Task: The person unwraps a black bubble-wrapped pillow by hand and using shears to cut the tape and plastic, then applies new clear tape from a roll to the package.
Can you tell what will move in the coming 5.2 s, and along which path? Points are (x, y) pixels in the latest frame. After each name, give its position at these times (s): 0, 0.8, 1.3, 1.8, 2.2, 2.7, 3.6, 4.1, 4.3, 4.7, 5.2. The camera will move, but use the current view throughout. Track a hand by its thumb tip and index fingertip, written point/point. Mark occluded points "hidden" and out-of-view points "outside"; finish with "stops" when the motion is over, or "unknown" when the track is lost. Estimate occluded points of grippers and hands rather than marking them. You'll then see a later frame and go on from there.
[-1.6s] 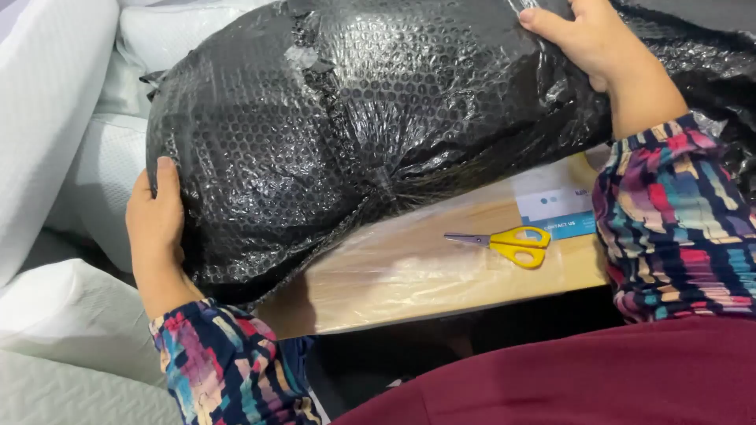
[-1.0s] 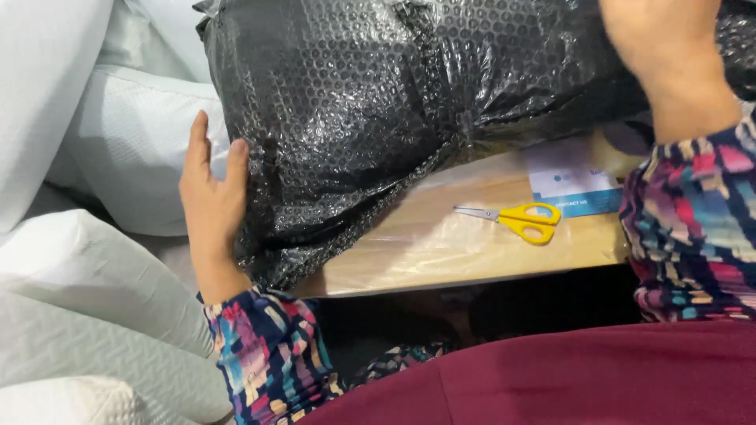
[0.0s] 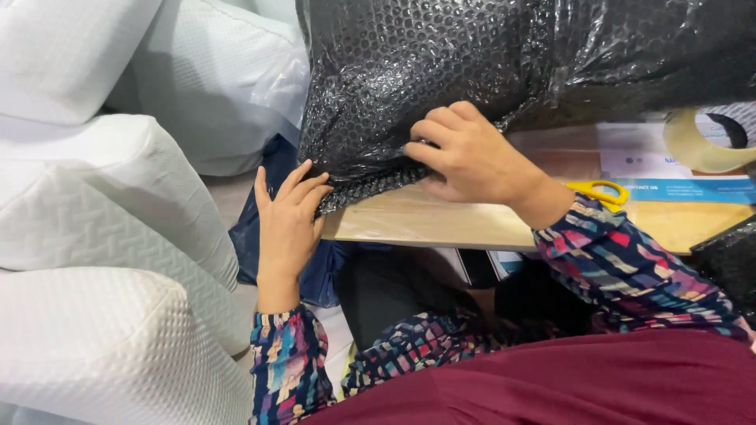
black bubble-wrapped pillow: (537, 41) (533, 48) (542, 31) (546, 26) (525, 40) (524, 39) (540, 38) (523, 45) (533, 34) (537, 39) (529, 40)
left hand: (325, 201)/(330, 187) (293, 173)/(302, 168) (294, 168)/(302, 176) (292, 177)/(297, 170) (294, 167)/(295, 171) (304, 188)/(303, 190) (328, 210)/(293, 188) (300, 210)/(316, 206) (298, 206)/(317, 202) (305, 186)/(321, 184) (342, 176)/(330, 168)
right hand: (420, 175)/(411, 151) (367, 180)/(365, 155) (457, 130)/(468, 125) (494, 133)/(496, 110) (527, 97)/(540, 60) (567, 109)/(569, 31) (344, 181)/(350, 175) (345, 203)/(343, 199) (348, 206)/(344, 202) (353, 204)/(349, 200) (348, 194)/(346, 193)

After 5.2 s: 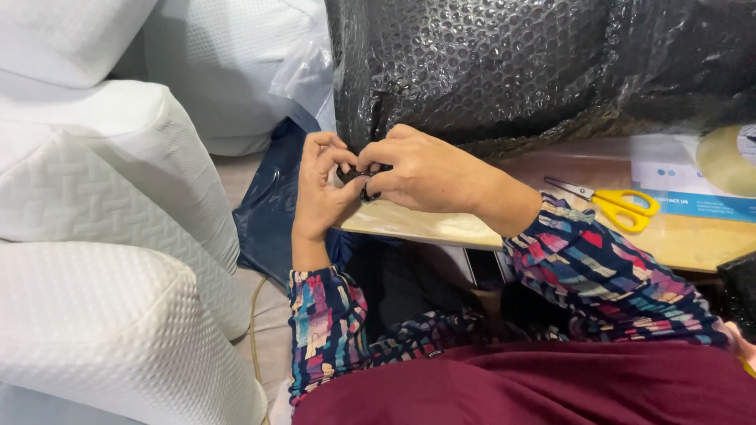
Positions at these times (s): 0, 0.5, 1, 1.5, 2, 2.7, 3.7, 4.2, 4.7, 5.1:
black bubble-wrapped pillow: (585, 47) (587, 52) (586, 49) (590, 41) (564, 43) (600, 51) stops
roll of clear packing tape: (734, 158) (734, 158) (734, 158) (734, 158) (734, 158) (681, 202) (507, 206) (509, 204) (513, 204) (507, 213)
left hand: (369, 172)/(356, 162) (366, 173)/(364, 169) (349, 154)/(349, 149) (344, 152)/(356, 145) (351, 147)/(351, 144) (510, 214)/(507, 205) (576, 237)/(548, 187) (579, 241)/(546, 189) (577, 243)/(542, 194) (549, 232)/(528, 191)
right hand: (376, 191)/(375, 191) (370, 171)/(376, 166) (514, 124)/(529, 122) (515, 103)/(521, 101) (746, 165)/outside outside (585, 208)/(588, 209) (578, 206)/(582, 201) (593, 191)/(595, 192) (586, 207)/(577, 199)

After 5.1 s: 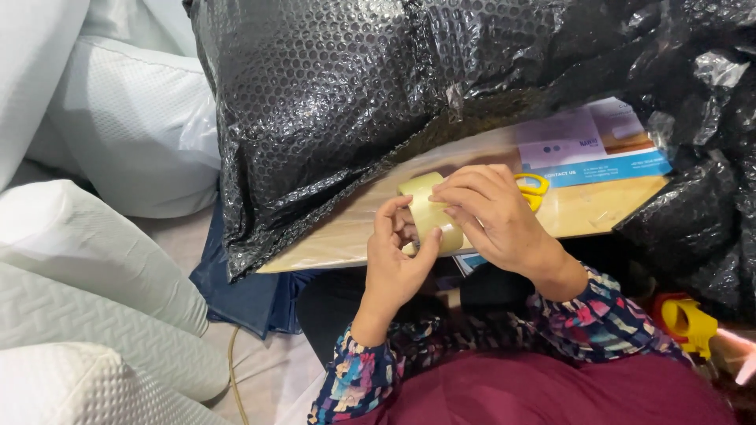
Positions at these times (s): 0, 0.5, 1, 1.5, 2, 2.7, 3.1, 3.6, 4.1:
yellow-handled scissors: (524, 189) (524, 189) (524, 189) (524, 189) (524, 189) (524, 189) (524, 189) (509, 189) (500, 190)
left hand: (435, 233)/(409, 199) (425, 229)/(415, 215) (425, 216)/(422, 219) (450, 227)/(424, 188) (448, 237)/(398, 173) (423, 202)/(423, 207) (424, 200)/(433, 202) (421, 205)/(433, 192) (419, 206)/(432, 196)
right hand: (444, 207)/(437, 201) (439, 220)/(431, 217) (433, 223)/(430, 215) (434, 194)/(436, 196) (436, 183)/(439, 191) (438, 179)/(434, 185) (433, 179)/(427, 182) (434, 187)/(428, 174) (523, 199)/(525, 187)

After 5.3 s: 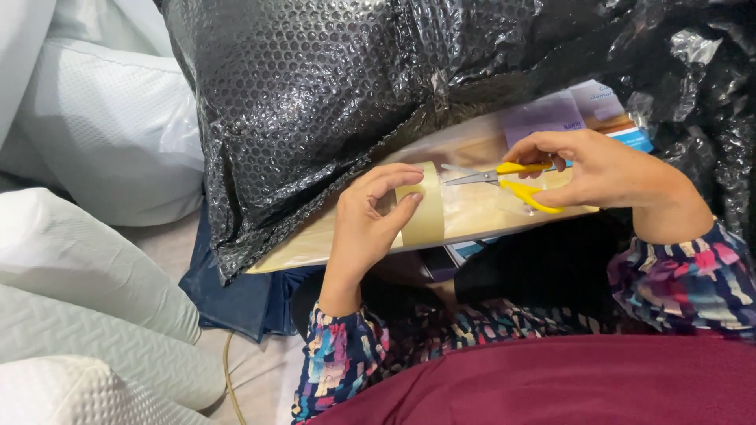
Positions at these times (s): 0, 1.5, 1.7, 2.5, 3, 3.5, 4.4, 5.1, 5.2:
yellow-handled scissors: (506, 178) (488, 178) (488, 177) (487, 177) (488, 181) (476, 179) (480, 182) (462, 179) (461, 178)
right hand: (533, 193)/(506, 165) (521, 185)/(488, 172) (519, 184)/(488, 171) (512, 183)/(489, 174) (521, 187)/(487, 171) (508, 187)/(478, 174) (512, 191)/(484, 172) (496, 189)/(466, 173) (497, 188)/(467, 175)

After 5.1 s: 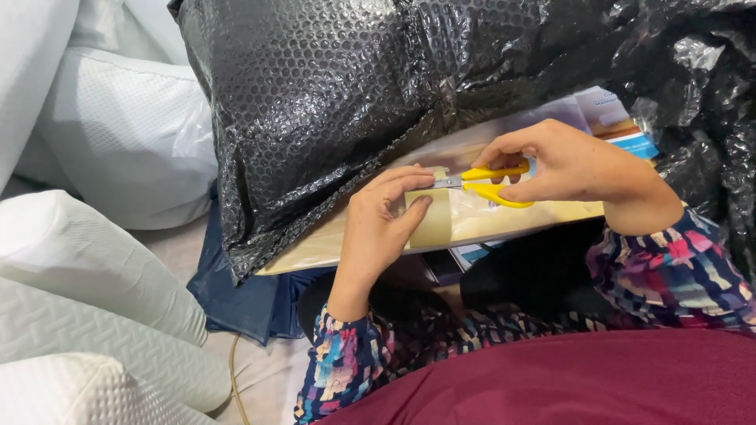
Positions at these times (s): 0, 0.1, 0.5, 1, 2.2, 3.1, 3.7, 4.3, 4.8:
yellow-handled scissors: (471, 182) (471, 181) (468, 184) (507, 174) (480, 179) stops
roll of clear packing tape: (428, 209) (428, 209) (427, 211) (428, 213) (433, 212) (507, 203) (586, 156) (596, 153) (606, 162)
small strip of clear tape: hidden hidden (436, 157) (428, 149) (421, 131) (516, 87) (570, 76) (585, 69) (573, 86)
left hand: (429, 197)/(435, 183) (427, 197)/(435, 183) (427, 201)/(436, 167) (429, 199)/(426, 160) (442, 199)/(414, 145) (526, 154)/(506, 97) (589, 130)/(564, 85) (610, 134)/(583, 81) (587, 137)/(569, 97)
right hand: (505, 192)/(475, 176) (506, 191)/(476, 178) (501, 192)/(472, 178) (531, 181)/(522, 167) (450, 190)/(448, 190) (546, 158)/(546, 160) (646, 102)/(647, 108) (670, 155)/(701, 88) (661, 119)/(678, 70)

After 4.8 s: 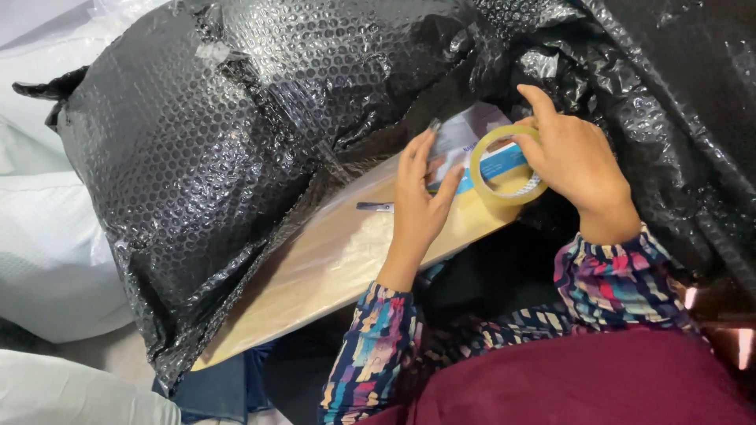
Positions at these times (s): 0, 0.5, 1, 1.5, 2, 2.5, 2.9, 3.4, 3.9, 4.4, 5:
black bubble-wrapped pillow: (274, 120) (274, 120) (274, 120) (290, 128) (290, 130) (289, 135) (277, 134) (254, 139) (262, 142) stops
small strip of clear tape: (433, 125) (412, 196) (330, 220) (302, 299) (274, 302) (257, 304) (233, 307) (204, 309) stops
left hand: (458, 169)/(436, 133) (408, 235)/(406, 205) (333, 298)/(327, 292) (222, 280)/(215, 275) (202, 267)/(187, 269) (158, 377)/(73, 362) (142, 357)/(144, 342) (137, 341)/(158, 332) (156, 358)/(153, 359) (145, 337)/(129, 352) (169, 326)/(157, 319)
right hand: (521, 134)/(525, 86) (426, 204)/(408, 167) (342, 204)/(340, 186) (296, 280)/(285, 256) (261, 290)/(231, 265) (242, 295)/(209, 267) (216, 301)/(213, 266) (183, 312)/(207, 267) (181, 303)/(206, 265) stops

